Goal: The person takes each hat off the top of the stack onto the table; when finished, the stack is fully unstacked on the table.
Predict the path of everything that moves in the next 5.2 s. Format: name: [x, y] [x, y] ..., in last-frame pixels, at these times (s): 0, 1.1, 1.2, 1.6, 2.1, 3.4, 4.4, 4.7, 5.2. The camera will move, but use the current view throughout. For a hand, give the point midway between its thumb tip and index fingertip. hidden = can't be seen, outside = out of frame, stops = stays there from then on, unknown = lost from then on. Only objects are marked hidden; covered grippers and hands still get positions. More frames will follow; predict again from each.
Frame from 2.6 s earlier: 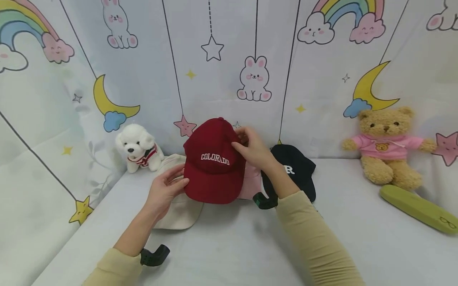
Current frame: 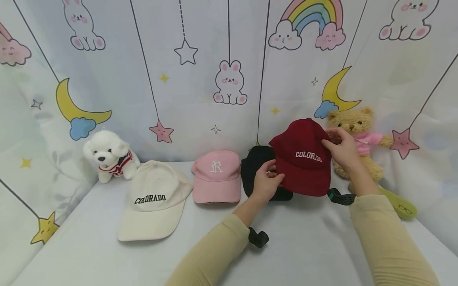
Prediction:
red Colorado cap: [303, 157] [314, 166] [314, 167] [313, 168] stops
left hand: [282, 167] [297, 177] [297, 178] [299, 179] [294, 177] [276, 167] [231, 166] [209, 168] [166, 178]
right hand: [325, 135] [334, 146] [333, 147] [331, 149] [327, 149] [310, 134] [247, 136] [223, 142] [196, 147]

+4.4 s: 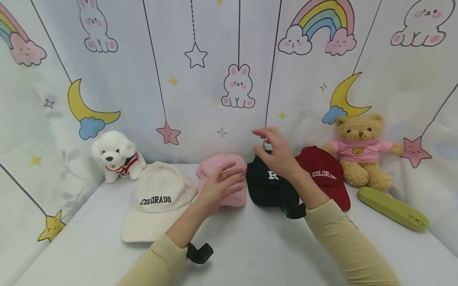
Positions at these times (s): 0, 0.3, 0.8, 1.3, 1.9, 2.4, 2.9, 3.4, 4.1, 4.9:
cream Colorado cap: [157, 202] [157, 202] [157, 202] [157, 202] [157, 202] [157, 202] [156, 202] [154, 201] [155, 201] [163, 184]
left hand: [238, 169] [216, 171] [172, 179] [146, 190] [123, 205] [123, 208] [124, 209] [126, 212] [129, 215] [140, 200]
right hand: [255, 140] [231, 145] [203, 150] [184, 159] [176, 173] [176, 176] [177, 176] [172, 173] [173, 173] [179, 160]

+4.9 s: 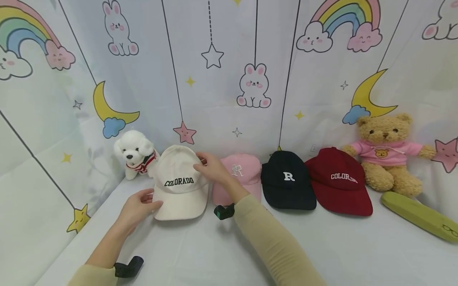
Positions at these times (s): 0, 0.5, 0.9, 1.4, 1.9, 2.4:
left hand: [157, 198] [162, 191] [165, 190] [167, 190] [167, 185] [174, 172]
right hand: [195, 159] [198, 157] [201, 159] [203, 161] [202, 161] [206, 158]

